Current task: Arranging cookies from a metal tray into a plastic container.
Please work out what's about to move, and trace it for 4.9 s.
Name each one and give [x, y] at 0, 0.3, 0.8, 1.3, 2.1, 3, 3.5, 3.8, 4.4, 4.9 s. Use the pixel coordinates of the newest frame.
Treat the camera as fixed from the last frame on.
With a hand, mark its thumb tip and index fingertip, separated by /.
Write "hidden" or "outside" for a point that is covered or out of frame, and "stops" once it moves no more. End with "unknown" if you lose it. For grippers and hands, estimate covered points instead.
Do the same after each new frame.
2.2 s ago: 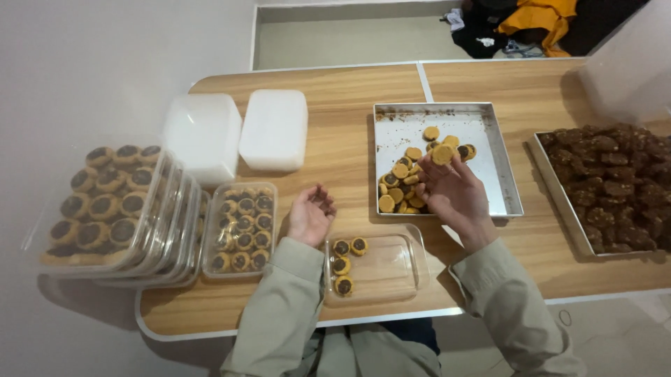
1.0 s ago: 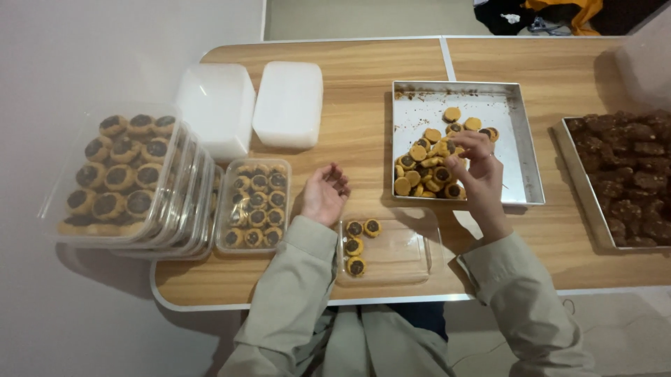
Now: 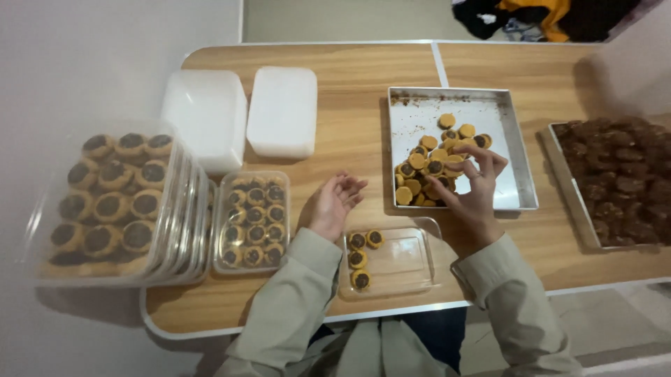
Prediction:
round chocolate-filled cookie: [435, 168] [433, 174] [431, 185] [435, 181] [376, 254] stops
right hand: [426, 178]/[448, 170] [425, 185]/[445, 178] [430, 200]/[439, 174] [432, 196]/[441, 173] [387, 268]/[383, 246] [443, 184]/[450, 170] [442, 190]/[449, 171] [431, 190]/[439, 172] [428, 189]/[430, 165] [425, 190]/[428, 172]

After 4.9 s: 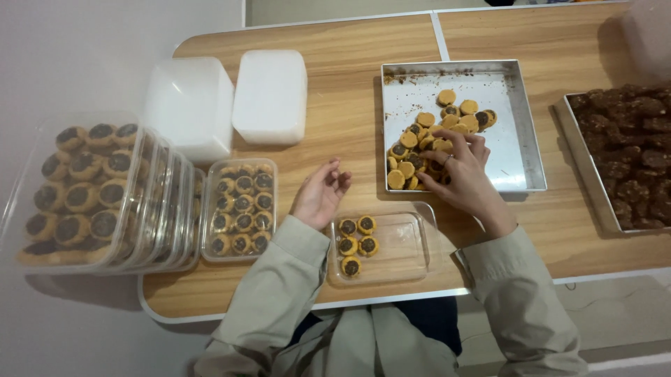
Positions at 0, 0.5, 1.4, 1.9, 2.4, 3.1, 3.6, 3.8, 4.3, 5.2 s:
round chocolate-filled cookie: hidden hidden [436, 165] [444, 165] [442, 163] [442, 164] [441, 164] [442, 163] [448, 147] [474, 136]
left hand: [336, 164]/[337, 161] [335, 165]/[337, 161] [334, 164]/[336, 160] [335, 165]/[337, 161] [334, 165]/[337, 161] [334, 164]/[336, 161] [333, 165]/[338, 160] [334, 165]/[339, 160] [325, 150]/[334, 172] [329, 156]/[340, 161]
right hand: [419, 176]/[422, 158] [423, 170]/[436, 148] [419, 179]/[422, 155] [428, 169]/[436, 150] [435, 180]/[441, 151] [435, 181]/[438, 154] [437, 179]/[439, 153] [437, 177]/[443, 155] [451, 157]/[457, 143] [490, 132]/[462, 137]

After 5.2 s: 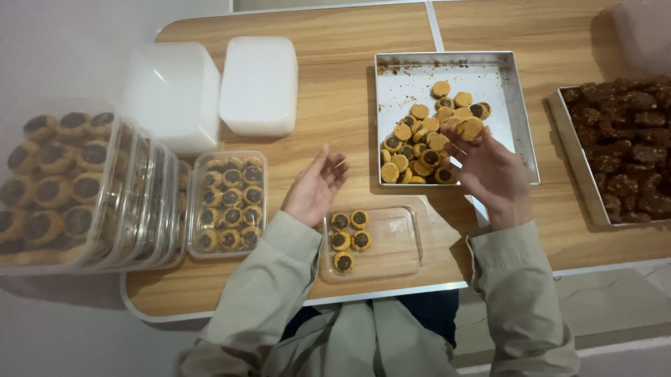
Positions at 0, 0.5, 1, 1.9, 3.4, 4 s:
round chocolate-filled cookie: [471, 129] [457, 136] [448, 138] [440, 141] stops
left hand: [322, 148]/[333, 154] [339, 160]/[339, 150] [333, 161]/[338, 152] [332, 160]/[337, 152] [327, 164]/[333, 157] [321, 165]/[329, 159]
right hand: [487, 125]/[459, 129] [470, 140]/[450, 131] [431, 147]/[453, 129] [428, 148]/[446, 131] [427, 151]/[438, 130] [428, 152]/[445, 134]

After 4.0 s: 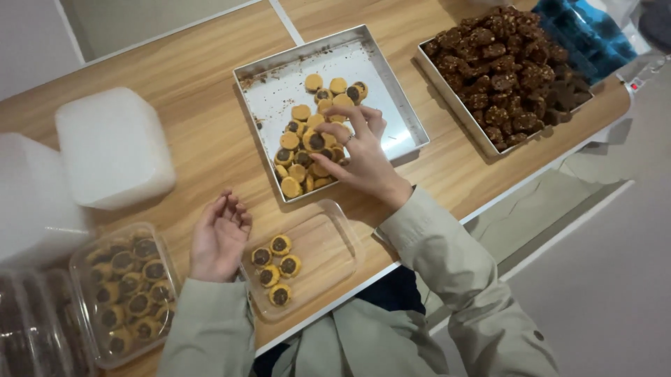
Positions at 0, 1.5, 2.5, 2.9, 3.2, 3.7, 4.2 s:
round chocolate-filled cookie: [315, 141] [312, 145] [306, 163] [302, 168] [335, 136] [313, 195] [286, 280]
right hand: [312, 154]/[318, 131] [309, 155]/[314, 133] [302, 179]/[302, 153] [304, 186]/[294, 161] [347, 148]/[324, 123] [323, 216]/[301, 186] [299, 288]/[275, 280]

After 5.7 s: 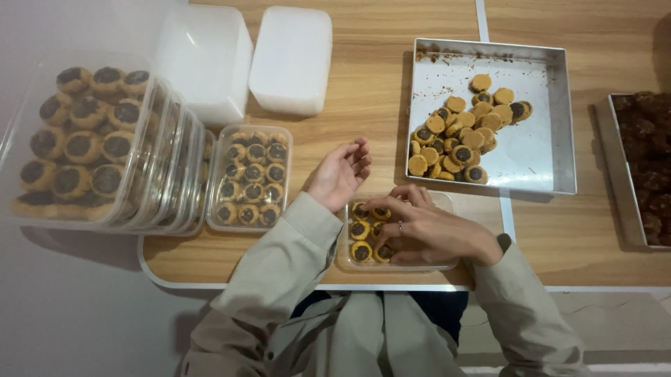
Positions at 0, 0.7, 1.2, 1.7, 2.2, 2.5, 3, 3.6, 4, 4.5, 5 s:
round chocolate-filled cookie: [461, 155] [461, 155] [461, 155] [461, 155] [461, 155] [463, 156] [466, 157] [465, 159] [488, 143] [583, 130] [486, 137]
right hand: [391, 264]/[380, 249] [391, 265]/[382, 251] [391, 265]/[383, 251] [390, 263]/[382, 250] [408, 213]/[415, 204] [454, 161]/[462, 160] [463, 169]/[474, 150] [461, 172]/[471, 152] [480, 157]/[504, 135] [621, 139]/[577, 121] [471, 148]/[500, 125]

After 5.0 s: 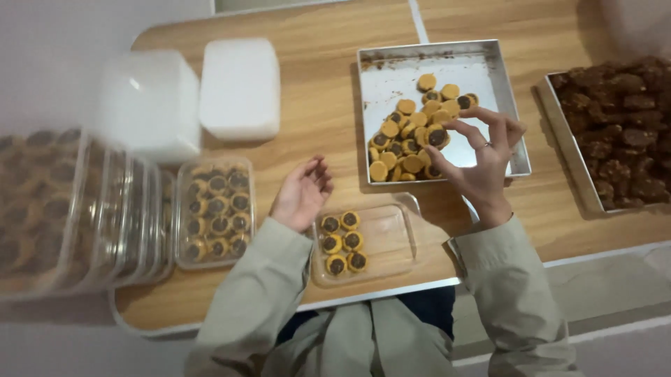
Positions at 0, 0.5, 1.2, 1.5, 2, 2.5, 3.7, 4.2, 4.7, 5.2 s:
round chocolate-filled cookie: [437, 137] [414, 156] [439, 140] [426, 156] [417, 164] [412, 168] [371, 220] [368, 216] stops
right hand: [423, 149]/[445, 125] [403, 162]/[422, 147] [430, 151]/[445, 135] [414, 169]/[426, 152] [409, 177]/[420, 159] [406, 188]/[412, 162] [371, 239]/[370, 215] [368, 234]/[363, 211] [367, 226]/[372, 209] [367, 230]/[372, 209]

